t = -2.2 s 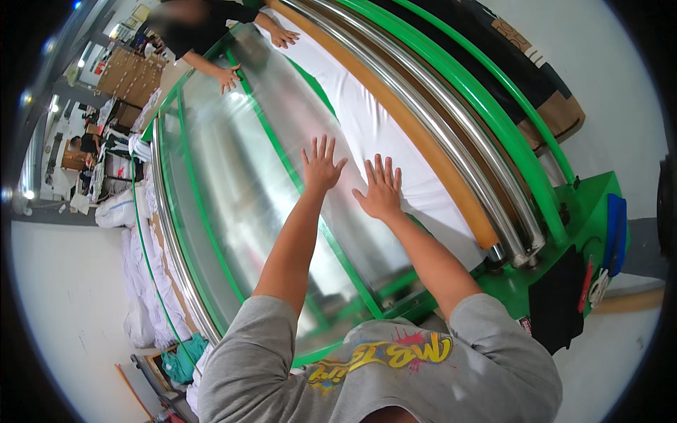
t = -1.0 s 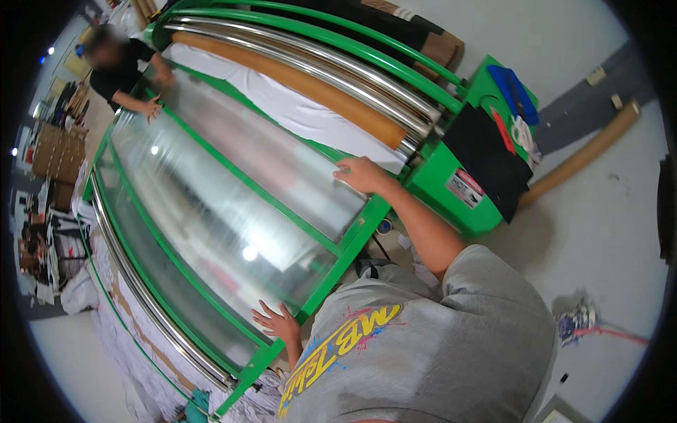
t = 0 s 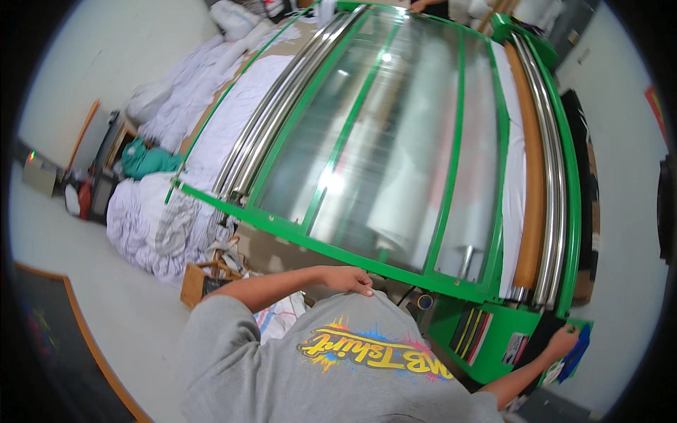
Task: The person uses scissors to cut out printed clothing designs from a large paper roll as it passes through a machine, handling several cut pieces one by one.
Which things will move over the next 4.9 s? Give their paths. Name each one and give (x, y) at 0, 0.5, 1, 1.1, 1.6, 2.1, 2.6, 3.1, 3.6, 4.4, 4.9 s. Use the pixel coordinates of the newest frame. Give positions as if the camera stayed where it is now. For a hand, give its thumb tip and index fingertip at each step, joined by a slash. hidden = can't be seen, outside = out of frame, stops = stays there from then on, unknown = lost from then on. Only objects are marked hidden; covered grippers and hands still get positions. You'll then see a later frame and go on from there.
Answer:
large printed paper sheet: hidden hidden hidden hidden (252, 132) (270, 138) (271, 140) (276, 139) (278, 139) (278, 128) (273, 131)
left hand: (373, 298)/(358, 297) (299, 297)/(292, 296) (282, 328)/(283, 324) (273, 281)/(271, 286) (236, 166)/(236, 169) (259, 186)/(253, 182) (255, 187)/(252, 182) (260, 182)/(252, 178) (264, 188)/(255, 179) (261, 175)/(257, 173) (262, 175)/(259, 168)
right hand: (571, 324)/(575, 328) (375, 248)/(388, 225) (392, 236)/(414, 226) (389, 218)/(411, 209) (293, 165)/(305, 151) (293, 174)/(306, 160) (293, 176)/(306, 164) (292, 175)/(306, 163) (291, 175)/(305, 164) (287, 133)/(289, 137) (290, 140)/(280, 145)

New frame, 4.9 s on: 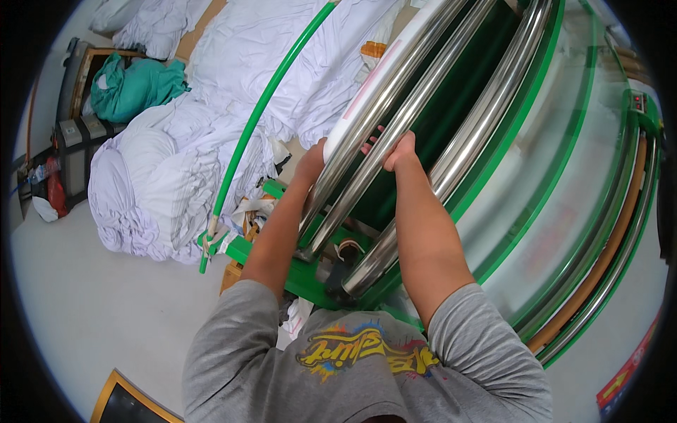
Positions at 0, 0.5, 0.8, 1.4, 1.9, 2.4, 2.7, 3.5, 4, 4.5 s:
large printed paper sheet: (365, 90) (369, 83) (370, 81) (373, 77) (372, 81) (381, 85) (386, 84) (397, 69) (405, 72) (397, 77)
left hand: (331, 157)/(325, 139) (332, 162)/(331, 156) (340, 155)/(339, 144) (331, 154)/(339, 154) (335, 123)/(354, 140) (351, 135)/(343, 127) (358, 173)/(356, 166) (359, 174)/(356, 172) (354, 181)/(349, 178) (367, 189)/(364, 187)
right hand: (400, 126)/(378, 127) (389, 131)/(398, 119) (382, 133)/(389, 120) (373, 100)/(363, 108) (363, 119)/(358, 126) (367, 139)/(373, 138) (389, 134)/(393, 132) (400, 111)/(405, 122) (406, 123)/(416, 126) (442, 47)/(455, 38)

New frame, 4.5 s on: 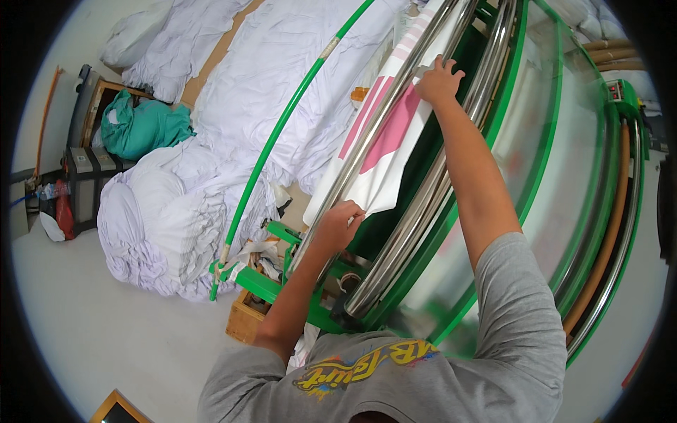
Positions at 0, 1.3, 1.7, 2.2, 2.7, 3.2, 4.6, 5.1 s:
white-handled scissors: hidden hidden hidden (522, 415) (522, 415) (518, 398) (453, 342) (452, 357)
large printed paper sheet: (383, 118) (474, 146) (493, 190) (523, 211) (530, 219) (529, 225) (521, 222) (515, 225)
left hand: (362, 217)/(360, 216) (440, 269)/(439, 258) (411, 296)/(426, 274) (440, 303)/(451, 282) (455, 304)/(463, 289) (459, 310)/(470, 296) stops
right hand: (420, 87)/(431, 77) (435, 278)/(435, 265) (489, 306)/(488, 300) (504, 314)/(511, 312) (537, 396)/(538, 397) (518, 404)/(517, 407) (441, 349)/(435, 348) (442, 365)/(438, 366)

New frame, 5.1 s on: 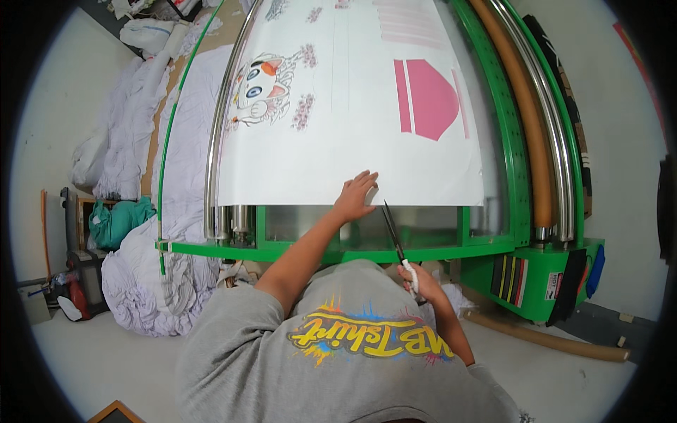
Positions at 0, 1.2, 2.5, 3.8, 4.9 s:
white-handled scissors: (401, 254) (387, 231) (389, 143) (379, 57) (413, 223)
large printed paper sheet: (347, 100) (348, 106) (326, 113) (313, 117) (306, 89)
left hand: (372, 208)/(374, 188) (379, 205)/(376, 193) (365, 193)/(363, 193) (355, 195)/(353, 194) (373, 208)/(377, 195)
right hand: (396, 268)/(399, 275) (377, 244)/(379, 251) (381, 155)/(384, 171) (371, 64)/(379, 78) (400, 244)/(418, 238)

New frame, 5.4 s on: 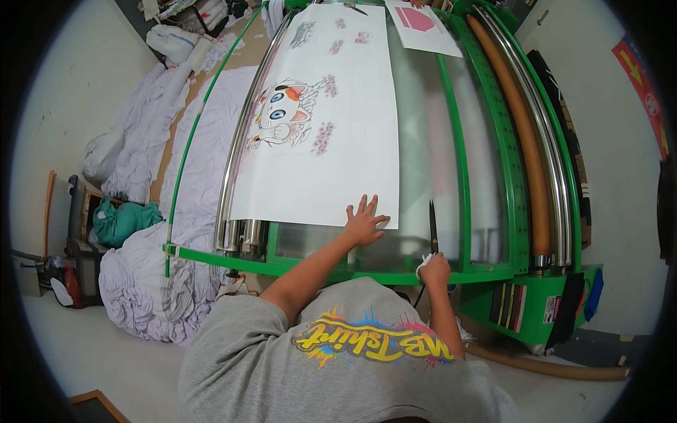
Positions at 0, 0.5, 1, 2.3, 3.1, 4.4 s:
white-handled scissors: (434, 245) (420, 240) stops
left hand: (381, 235)/(387, 219) (327, 219)/(327, 207) (310, 225)/(307, 204) unknown
right hand: (426, 264)/(437, 255) (386, 224)/(392, 207) (393, 226)/(399, 208) stops

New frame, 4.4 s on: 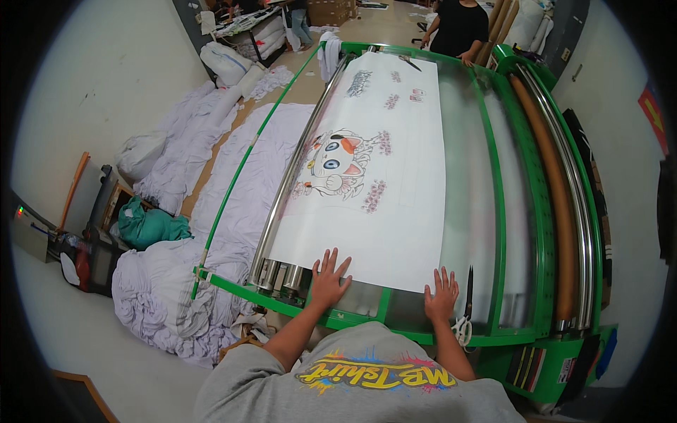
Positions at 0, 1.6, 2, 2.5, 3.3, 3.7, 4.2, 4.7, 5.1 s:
white-handled scissors: (468, 311) (468, 311) (468, 311) (468, 311) (468, 311) (453, 313) (443, 323) (398, 344) (401, 324)
large printed paper sheet: (370, 167) (370, 167) (370, 167) (370, 167) (377, 171) (376, 169) (378, 167) (379, 179) (380, 181)
right hand: (427, 288)/(437, 271) (427, 288)/(437, 271) (427, 288)/(437, 271) (427, 287)/(437, 269) (441, 292)/(452, 276) (447, 315)/(459, 299) (441, 338)/(448, 334) (403, 362)/(403, 361) (394, 343)/(397, 342)

